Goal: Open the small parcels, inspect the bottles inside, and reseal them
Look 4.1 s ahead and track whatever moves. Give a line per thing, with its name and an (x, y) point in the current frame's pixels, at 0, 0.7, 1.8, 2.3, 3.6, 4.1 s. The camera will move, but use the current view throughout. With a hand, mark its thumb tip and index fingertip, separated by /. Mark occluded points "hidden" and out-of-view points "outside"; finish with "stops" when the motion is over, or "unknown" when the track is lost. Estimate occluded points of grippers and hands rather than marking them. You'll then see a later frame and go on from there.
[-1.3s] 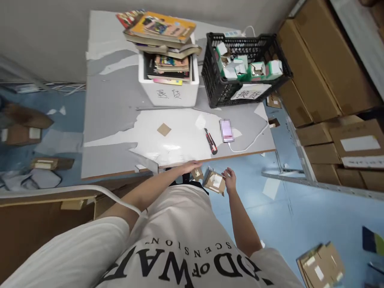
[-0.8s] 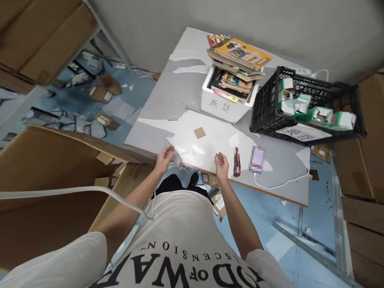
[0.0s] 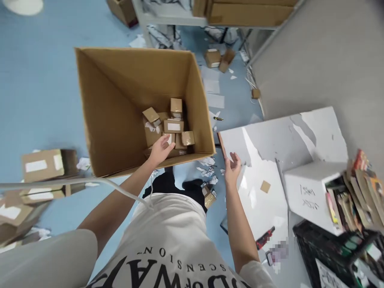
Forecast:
small taped cardboard parcel: (188, 138) (188, 138) (182, 137) (170, 139) (176, 128) (213, 140)
left hand: (175, 144)/(171, 136) (165, 129)/(162, 127) (163, 139)/(161, 140) (154, 136)/(163, 138) (144, 118)/(159, 119) (199, 117)/(206, 124)
right hand: (228, 159)/(234, 153) (186, 137)/(187, 131) (183, 144)/(179, 132) (178, 129)/(178, 130) (203, 116)/(190, 120) (244, 149)/(229, 143)

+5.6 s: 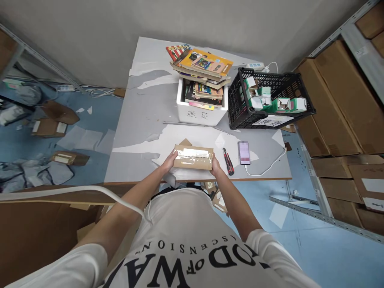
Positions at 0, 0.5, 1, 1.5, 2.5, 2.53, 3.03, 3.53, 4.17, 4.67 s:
left hand: (178, 151)/(180, 149) (174, 168)/(176, 161) (172, 157)/(170, 165) (169, 158)/(170, 162) (173, 156)/(168, 166) (174, 156)/(169, 166) (170, 155)/(170, 162) (172, 164)/(173, 164) (173, 155)/(170, 164) unknown
right hand: (212, 153)/(203, 155) (208, 172)/(210, 162) (204, 159)/(206, 163) (208, 161)/(206, 162) (206, 159)/(208, 164) (206, 158)/(208, 164) (213, 159)/(209, 162) (205, 166)/(206, 163) (206, 159)/(208, 164) (203, 174)/(205, 167)

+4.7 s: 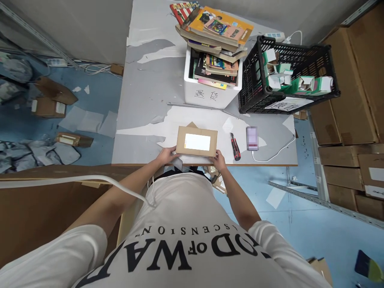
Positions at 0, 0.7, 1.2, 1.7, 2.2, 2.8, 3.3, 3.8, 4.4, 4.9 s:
red and black utility knife: (235, 146) (235, 146) (235, 146) (234, 144) (195, 140) (190, 140) (232, 147) (229, 150) (228, 152) (227, 160)
right hand: (210, 158)/(212, 152) (215, 141)/(218, 147) (223, 142)/(220, 145) (235, 147)/(236, 145) (203, 143)/(193, 136) (199, 143)/(188, 138) (244, 150)/(227, 145) (232, 156)/(232, 147) (228, 157)/(228, 147) (227, 169)/(225, 157)

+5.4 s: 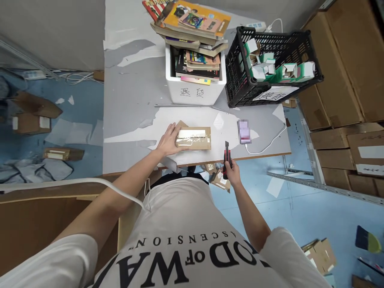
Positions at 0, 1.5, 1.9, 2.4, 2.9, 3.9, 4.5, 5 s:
red and black utility knife: (227, 158) (216, 129) (209, 160) (219, 140) (216, 129) (217, 151) (216, 152) (232, 146)
left hand: (186, 147)/(180, 125) (179, 144)/(177, 144) (185, 115)/(185, 110) (173, 125)/(172, 124) (170, 144)/(165, 138) (188, 152)/(188, 127) stops
right hand: (226, 161)/(226, 157) (215, 129)/(215, 129) (209, 158)/(209, 156) (218, 138)/(218, 138) (215, 130)/(215, 129) (216, 155)/(218, 143) (218, 157)/(214, 146) (232, 152)/(236, 144)

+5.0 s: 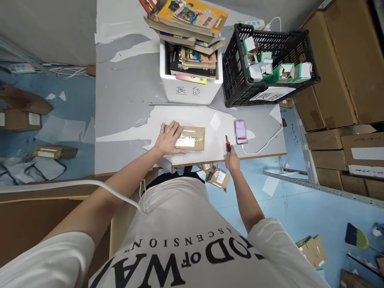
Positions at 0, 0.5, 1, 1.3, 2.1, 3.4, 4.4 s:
red and black utility knife: (228, 146) (220, 141) (218, 153) stops
left hand: (186, 151)/(183, 128) (178, 155)/(182, 145) (178, 155)/(183, 145) (178, 156)/(183, 145) (178, 156)/(182, 145) (158, 146)/(167, 133) (170, 146)/(162, 125)
right hand: (228, 153)/(232, 145) (218, 145)/(222, 136) (187, 129)/(187, 127) (184, 131)/(184, 126) (167, 127)/(164, 124) (188, 154)/(181, 146) (192, 143)/(192, 131)

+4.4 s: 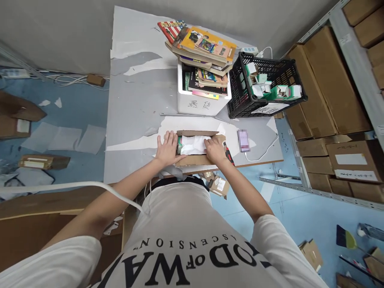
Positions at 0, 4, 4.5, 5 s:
small taped cardboard parcel: (197, 149) (206, 148) stops
crumpled white packing paper: (193, 145) (186, 135) (133, 147) (143, 146)
left hand: (186, 154)/(179, 135) (186, 142)/(174, 132) (132, 151)/(126, 149) (146, 150)/(116, 145)

